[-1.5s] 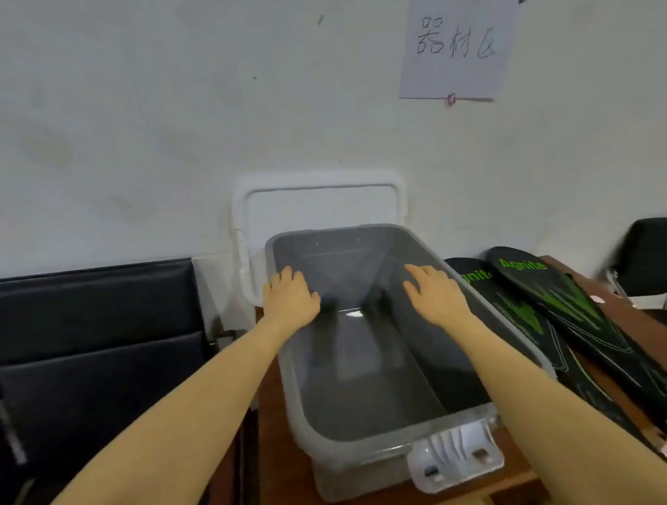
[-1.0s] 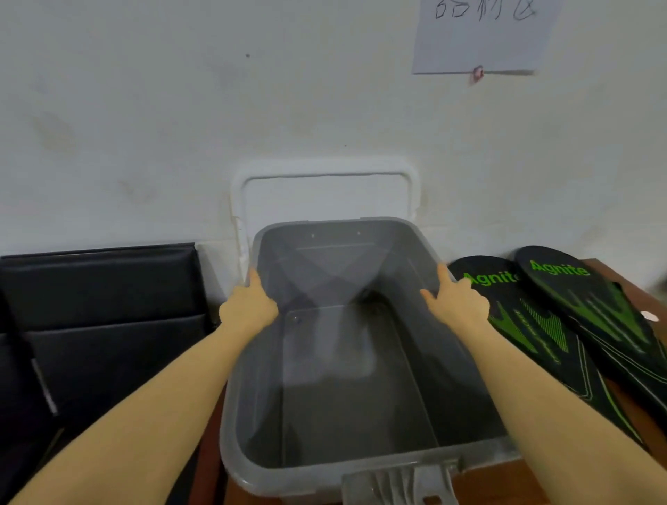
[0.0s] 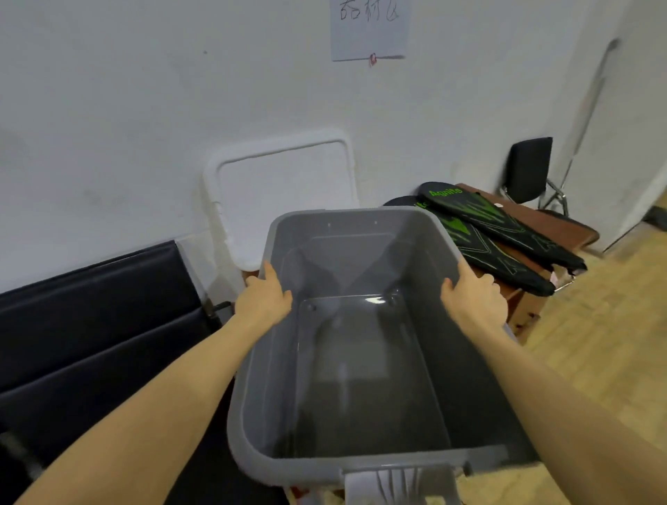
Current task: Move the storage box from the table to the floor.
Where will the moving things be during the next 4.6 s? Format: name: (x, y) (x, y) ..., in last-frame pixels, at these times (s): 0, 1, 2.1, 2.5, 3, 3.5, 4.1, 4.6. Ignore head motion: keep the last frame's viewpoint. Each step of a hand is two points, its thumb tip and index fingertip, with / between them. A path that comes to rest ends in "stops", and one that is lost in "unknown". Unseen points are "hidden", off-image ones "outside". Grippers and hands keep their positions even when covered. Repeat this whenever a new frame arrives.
gray plastic storage box: (370, 338) outside outside outside outside outside outside outside
left hand: (288, 290)/(262, 258) (560, 460)/(538, 400) outside outside outside/(394, 501) outside outside outside
right hand: (449, 279)/(462, 268) outside outside outside outside outside outside outside

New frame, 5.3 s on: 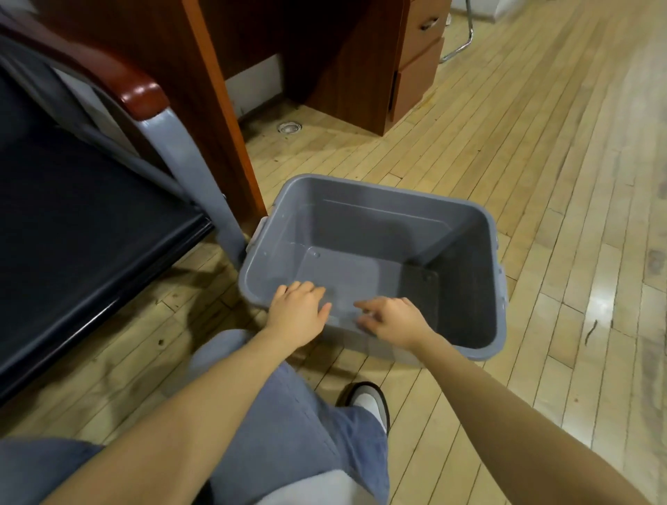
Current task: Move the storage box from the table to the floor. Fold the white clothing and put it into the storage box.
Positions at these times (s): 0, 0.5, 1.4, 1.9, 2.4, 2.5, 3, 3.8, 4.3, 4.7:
left hand: (329, 299)/(323, 284) (74, 225)/(64, 197) unknown
right hand: (359, 314)/(352, 299) (150, 209)/(138, 190) unknown

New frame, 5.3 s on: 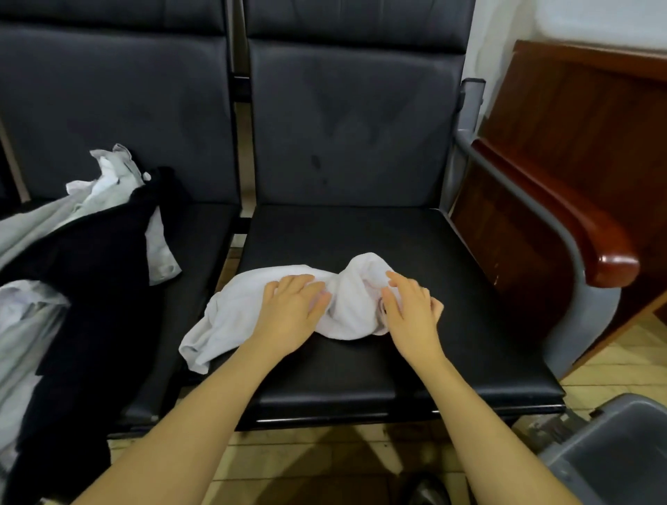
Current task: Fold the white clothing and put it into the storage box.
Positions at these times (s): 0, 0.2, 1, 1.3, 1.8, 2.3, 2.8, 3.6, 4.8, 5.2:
white sleeveless top: (281, 304) (289, 302) (329, 313) (331, 316) (364, 273) (381, 307) (336, 343) (322, 342) (306, 344) (314, 344)
left hand: (328, 293)/(323, 281) (374, 309)/(363, 284) (317, 255)/(327, 247) (304, 252)/(311, 243) (350, 153)/(357, 151) (355, 179)/(359, 167) (315, 297)/(313, 289) (267, 293)/(271, 280) (263, 280)/(274, 262) (259, 222)/(268, 212)
right hand: (390, 289)/(385, 272) (397, 305)/(399, 291) (413, 295)/(416, 274) (420, 300)/(418, 290) (532, 214)/(516, 204) (527, 207)/(498, 202) (398, 297)/(380, 296) (325, 316)/(329, 291) (344, 294)/(314, 294) (388, 278)/(383, 264)

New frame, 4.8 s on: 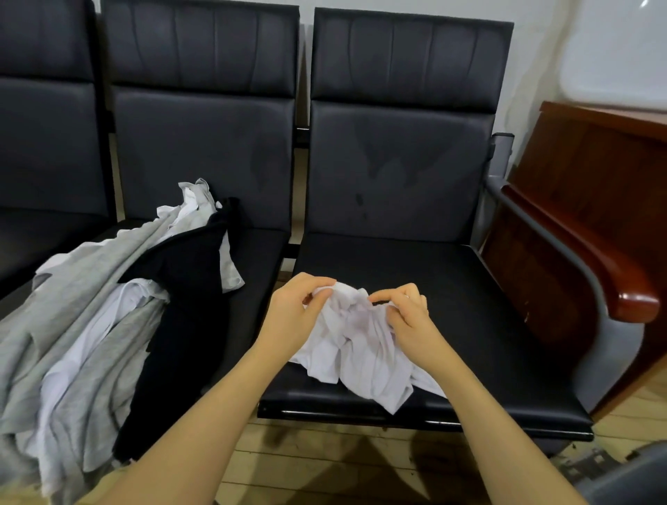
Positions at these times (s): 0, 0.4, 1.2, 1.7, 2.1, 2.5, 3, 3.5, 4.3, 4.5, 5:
white sleeveless top: (356, 346) (367, 343) (423, 278) (442, 303) (423, 328) (411, 327) (412, 325) (460, 326) (426, 401) (407, 391) (385, 387)
left hand: (326, 290)/(336, 277) (333, 243)/(339, 237) (346, 16)/(356, 1) (345, 85)/(364, 70) (362, 212)/(353, 202) (330, 196)/(324, 196) (317, 187)/(316, 193) (336, 91)/(333, 101) (322, 216)/(324, 225) (322, 263)/(324, 268) (313, 307)/(320, 308)
right hand: (388, 308)/(365, 305) (428, 293)/(425, 282) (637, 53)/(605, 50) (662, 126)/(620, 120) (580, 199)/(570, 200) (570, 237)/(550, 231) (583, 235)/(574, 234) outside (600, 246)/(581, 245) (527, 286)/(516, 285) (463, 320)/(457, 322)

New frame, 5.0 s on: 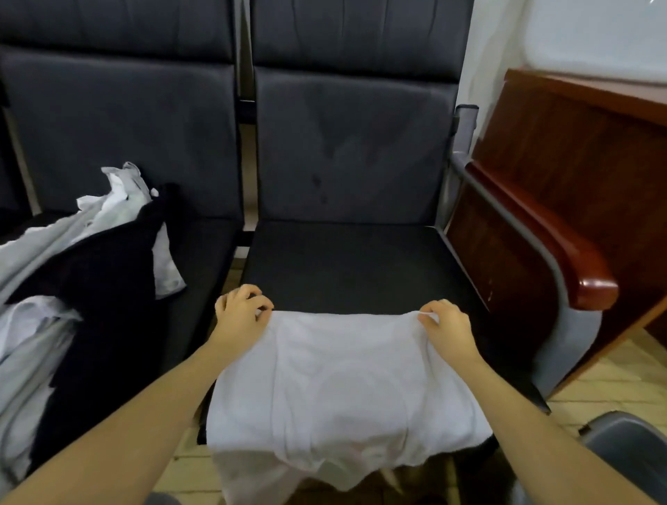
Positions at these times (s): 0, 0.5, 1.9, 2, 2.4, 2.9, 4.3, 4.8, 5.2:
white sleeveless top: (344, 390) (348, 387) (362, 339) (359, 342) (356, 337) (355, 355) (358, 364) (396, 372) (395, 369)
left hand: (264, 309)/(273, 308) (280, 304)/(285, 308) (283, 289)/(277, 294) (281, 310)/(273, 316) (303, 354)/(298, 341) (309, 372)/(305, 345) (331, 315)/(337, 288) (435, 325)/(441, 299) (381, 317)/(382, 299)
right hand: (425, 313)/(420, 315) (417, 309)/(410, 308) (445, 307)/(442, 309) (441, 329)/(440, 332) (401, 366)/(403, 343) (405, 374)/(405, 353) (391, 347)/(391, 322) (443, 345)/(431, 335) (426, 330)/(435, 313)

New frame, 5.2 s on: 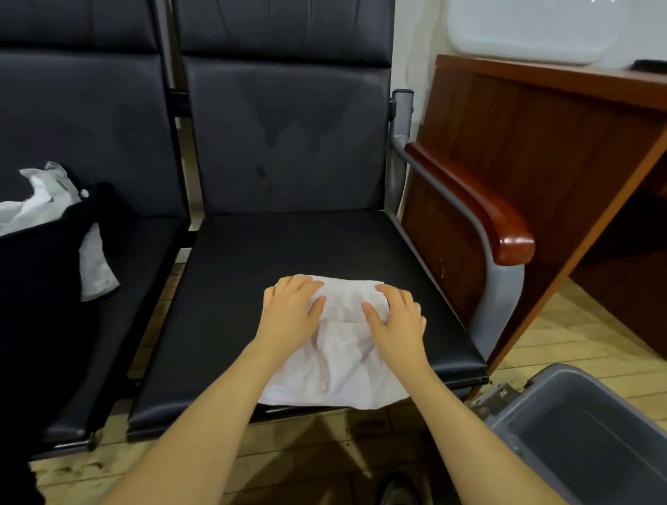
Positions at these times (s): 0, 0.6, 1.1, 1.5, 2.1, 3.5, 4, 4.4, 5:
white sleeveless top: (339, 344) (328, 342) (324, 343) (327, 343) (316, 322) (313, 328) (317, 343) (316, 343) (419, 285)
left hand: (321, 293)/(322, 277) (292, 292)/(291, 272) (290, 272)/(302, 260) (301, 283)/(303, 266) (296, 288)/(296, 267) (304, 350)/(301, 323) (273, 305)/(272, 281) (277, 299)/(287, 279) (381, 223)/(391, 192)
right hand: (366, 301)/(375, 285) (355, 294)/(355, 285) (336, 297)/(343, 274) (338, 302)/(340, 283) (328, 294)/(326, 289) (344, 348)/(345, 323) (361, 312)/(360, 285) (356, 309)/(349, 292) (492, 254)/(495, 219)

